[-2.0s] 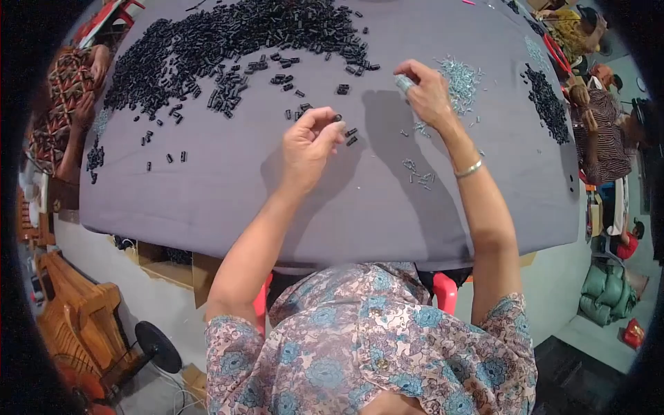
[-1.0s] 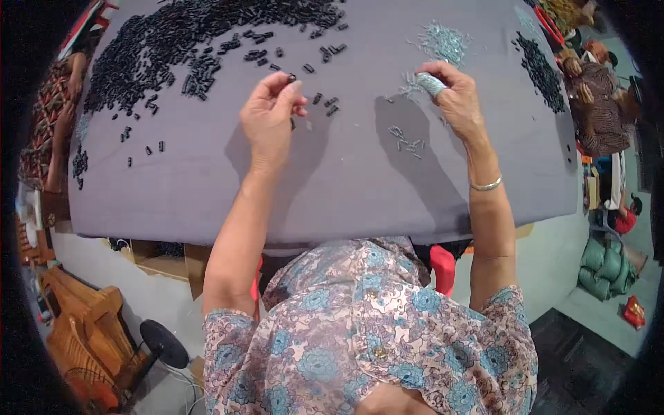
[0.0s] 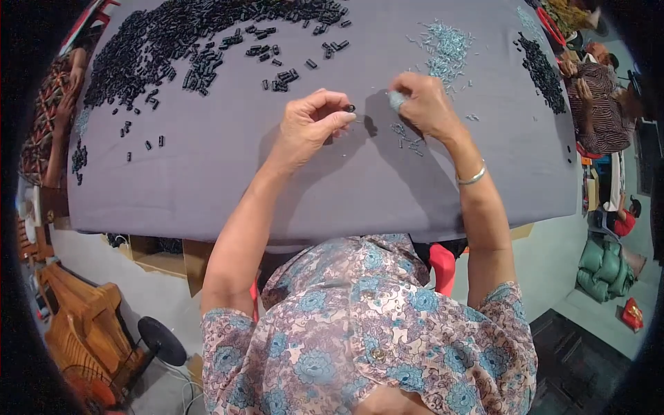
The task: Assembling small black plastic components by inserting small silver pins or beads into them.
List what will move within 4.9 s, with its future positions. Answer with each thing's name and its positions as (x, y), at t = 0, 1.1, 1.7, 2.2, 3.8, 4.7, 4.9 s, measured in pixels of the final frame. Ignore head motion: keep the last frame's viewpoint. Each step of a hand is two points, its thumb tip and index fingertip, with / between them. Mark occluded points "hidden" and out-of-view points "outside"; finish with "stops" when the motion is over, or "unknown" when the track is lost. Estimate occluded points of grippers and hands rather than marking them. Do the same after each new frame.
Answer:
small black plastic tube: (350, 108) (334, 93) (319, 82) (306, 75) (336, 121) (330, 117) (331, 119)
tiny silver pin: hidden (355, 95) hidden hidden (340, 119) hidden hidden
left hand: (351, 113)/(348, 110) (338, 99)/(332, 91) (325, 90)/(319, 81) (311, 81)/(304, 71) (335, 129)/(340, 118) (330, 124)/(331, 113) (330, 125)/(333, 115)
right hand: (402, 96)/(395, 91) (362, 100)/(358, 100) (399, 83)/(396, 79) (390, 73)/(387, 67) (344, 120)/(350, 124) (353, 102)/(356, 110) (361, 116)/(365, 121)

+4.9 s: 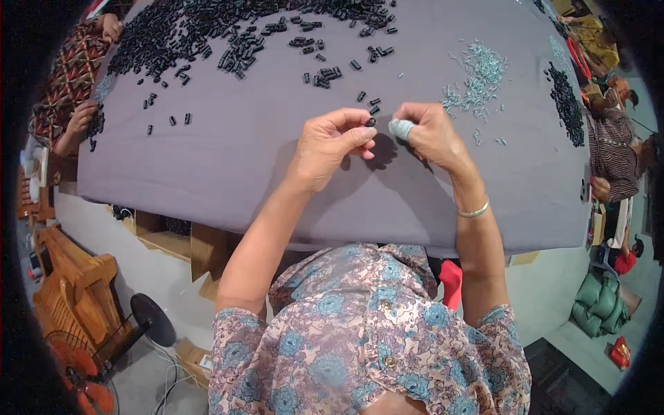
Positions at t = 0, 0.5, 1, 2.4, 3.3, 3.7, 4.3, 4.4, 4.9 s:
small black plastic tube: (370, 122) (346, 106) (352, 111) (354, 112) (347, 111) (352, 109) (338, 113) (336, 114) (325, 118)
small black plastic cap: (375, 102) (375, 102) (371, 102) (361, 111) (353, 107) (359, 103) (344, 109) (342, 110) (330, 115)
left hand: (369, 129)/(372, 119) (348, 114)/(349, 106) (353, 118)/(351, 109) (354, 118)/(354, 107) (348, 115)/(351, 108) (352, 118)/(353, 106) (364, 132)/(368, 112) (365, 132)/(368, 113) (324, 126)/(322, 118)
right hand: (398, 124)/(401, 129) (410, 94)/(402, 85) (392, 105)/(377, 96) (370, 111)/(366, 103) (369, 111)/(356, 103) (383, 86)/(367, 110) (374, 110)/(351, 124) (373, 109)/(354, 125) (412, 78)/(401, 96)

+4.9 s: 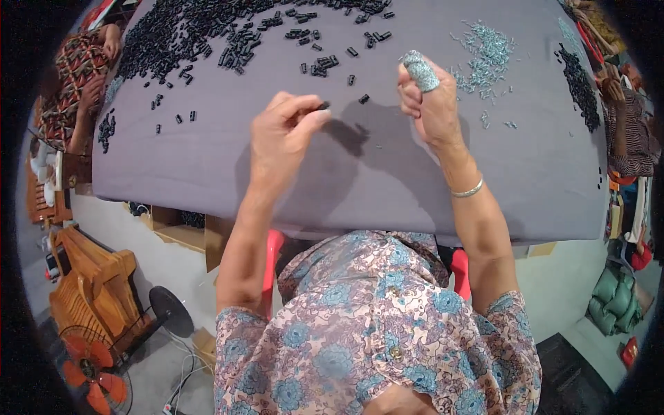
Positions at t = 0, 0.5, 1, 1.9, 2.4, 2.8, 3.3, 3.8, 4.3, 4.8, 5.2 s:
small black plastic tube: (322, 107) (273, 126) stops
small black plastic cap: (327, 104) (278, 122) stops
small black plastic tube: hidden hidden hidden hidden hidden (346, 80) (349, 100) (351, 102) (353, 106) (365, 113) (365, 113)
tiny silver pin: hidden hidden hidden hidden hidden hidden hidden hidden hidden (405, 115) (373, 109)
left hand: (322, 115)/(319, 107) (285, 190)/(280, 172) outside (288, 120)/(284, 111) (319, 83)/(315, 71) (336, 83)/(340, 77) (352, 108)/(355, 101) (350, 106)/(352, 101) (351, 111)/(355, 105) (361, 119)/(364, 112) (363, 120)/(365, 111)
right hand: (408, 61)/(398, 80) (391, 71)/(400, 79) (377, 86)/(387, 89) (387, 100)/(378, 90) (355, 58)/(331, 42) (354, 88)/(342, 57) (458, 91)/(455, 86) (455, 82)/(456, 115) (429, 117)/(425, 106) (429, 119)/(413, 109) (385, 112)/(382, 101)

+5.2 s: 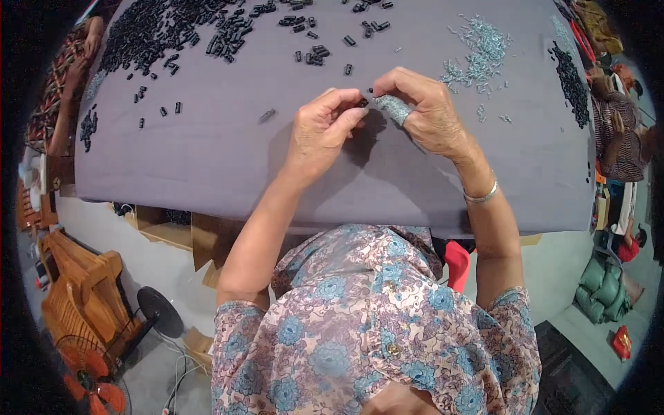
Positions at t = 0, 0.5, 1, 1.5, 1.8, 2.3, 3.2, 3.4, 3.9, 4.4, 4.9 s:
small black plastic tube: (362, 103) (362, 104) (336, 85) (346, 91) (348, 92) (349, 93) (341, 93) (344, 90) (350, 92) (328, 88) (305, 84)
small black plastic cap: (370, 90) (370, 90) (370, 90) (372, 88) (364, 84) (356, 90) (346, 89) (347, 87) (335, 85) (323, 83) (311, 82)
left hand: (360, 110)/(362, 101) (360, 111)/(363, 102) (338, 93)/(339, 82) (345, 98)/(345, 87) (348, 99)/(348, 88) (348, 101)/(353, 92) (342, 99)/(347, 91) (344, 97)/(348, 88) (350, 103)/(353, 84) (365, 112)/(368, 94) (305, 93)/(304, 84)
right hand: (384, 103)/(381, 91) (385, 111)/(366, 96) (407, 84)/(397, 69) (394, 92)/(382, 82) (376, 89)/(372, 83) (369, 91)/(363, 82) (353, 94)/(351, 83) (357, 86)/(351, 79) (364, 77)/(359, 99) (376, 92)/(355, 100) (381, 77)/(370, 100)

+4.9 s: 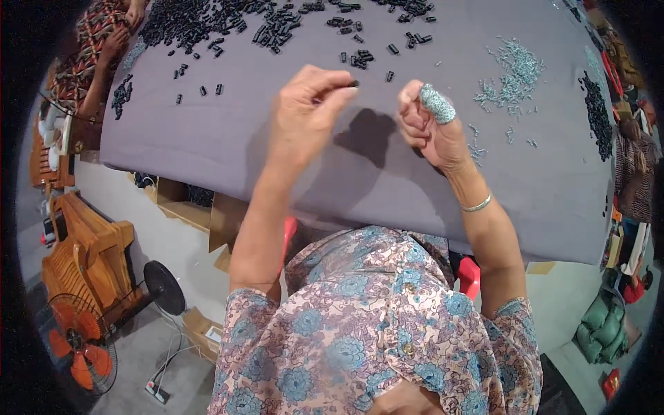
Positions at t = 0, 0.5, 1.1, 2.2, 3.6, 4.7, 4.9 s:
small black plastic tube: (351, 84) (304, 103) (306, 112) stops
small black plastic cap: (356, 83) (309, 101) (312, 108) stops
left hand: (348, 93)/(349, 84) (305, 108)/(297, 94) outside outside (400, 336)/(389, 322) (418, 204)/(404, 205) (394, 132)/(383, 130)
right hand: (423, 88)/(410, 108) (429, 79)/(425, 94) (429, 77)/(424, 91) (421, 83)/(418, 96) (277, 210)/(271, 201) (483, 123)/(482, 115) (466, 103)/(463, 94)

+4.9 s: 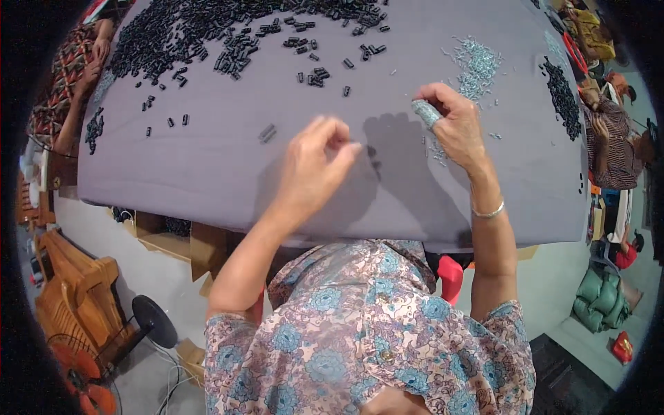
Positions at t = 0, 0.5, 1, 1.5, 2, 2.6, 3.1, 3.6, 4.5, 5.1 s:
small black plastic tube: (345, 91) (347, 87) (335, 80) (351, 81) (353, 80) (369, 89) (375, 97) (375, 97) (370, 90) (369, 90)
tiny silver pin: hidden hidden hidden hidden hidden hidden (394, 86) (381, 94) (386, 100) (379, 100)
left hand: (355, 146)/(344, 145) (347, 92)/(344, 83) (334, 88)/(336, 76) (351, 90)/(348, 76) (352, 86)/(353, 75) (364, 93)/(369, 87) (373, 103)/(378, 95) (376, 103)/(380, 95) (372, 96)/(376, 84) (362, 85)/(364, 81)
right hand: (424, 108)/(421, 99) (431, 102)/(427, 92) (355, 68)/(340, 55) (359, 76)/(356, 74) (408, 80)/(404, 71) (436, 126)/(434, 118) (396, 83)/(396, 83) (388, 89)/(385, 89) (393, 94)/(392, 94) (387, 95)/(387, 93)

